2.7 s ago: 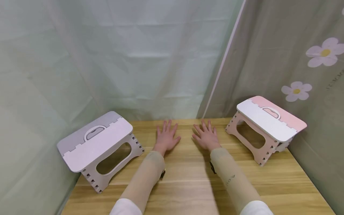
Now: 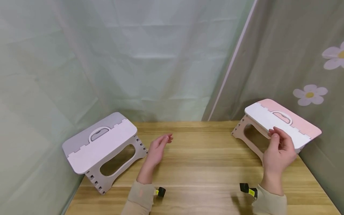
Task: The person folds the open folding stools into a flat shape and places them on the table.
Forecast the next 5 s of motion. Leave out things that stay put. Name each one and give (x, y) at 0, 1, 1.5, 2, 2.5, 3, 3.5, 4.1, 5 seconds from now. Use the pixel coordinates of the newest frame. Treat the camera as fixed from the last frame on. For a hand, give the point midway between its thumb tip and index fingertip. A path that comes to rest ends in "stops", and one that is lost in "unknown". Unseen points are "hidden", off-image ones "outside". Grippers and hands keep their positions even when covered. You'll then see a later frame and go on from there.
pink and white folding stool: (275, 132) (275, 132) (275, 132) (275, 133) (266, 133) (252, 133) (242, 134) (236, 135) (229, 135)
right hand: (270, 130) (310, 142) (300, 140) (300, 140) (292, 137) (277, 133) (267, 133) (261, 132) (254, 132)

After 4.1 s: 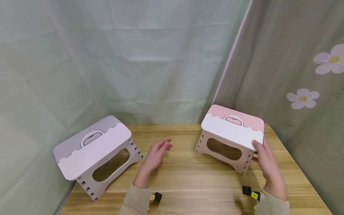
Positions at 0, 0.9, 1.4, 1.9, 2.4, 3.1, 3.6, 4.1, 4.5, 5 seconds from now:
pink and white folding stool: (230, 137) (224, 138) (218, 137) (213, 137) (209, 137) (204, 137) (202, 137) (201, 137) stops
left hand: (164, 141) (171, 146) (174, 150) stops
right hand: (254, 135) (247, 134) (240, 133) (235, 133) (232, 133) (227, 133) (226, 133) (224, 137) (221, 143) (209, 158)

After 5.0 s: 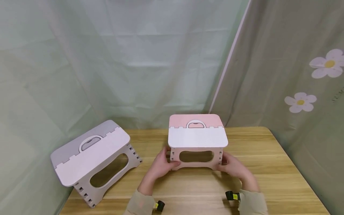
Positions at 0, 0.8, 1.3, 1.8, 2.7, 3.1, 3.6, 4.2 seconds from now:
left hand: (171, 156) (172, 165) (172, 163) stops

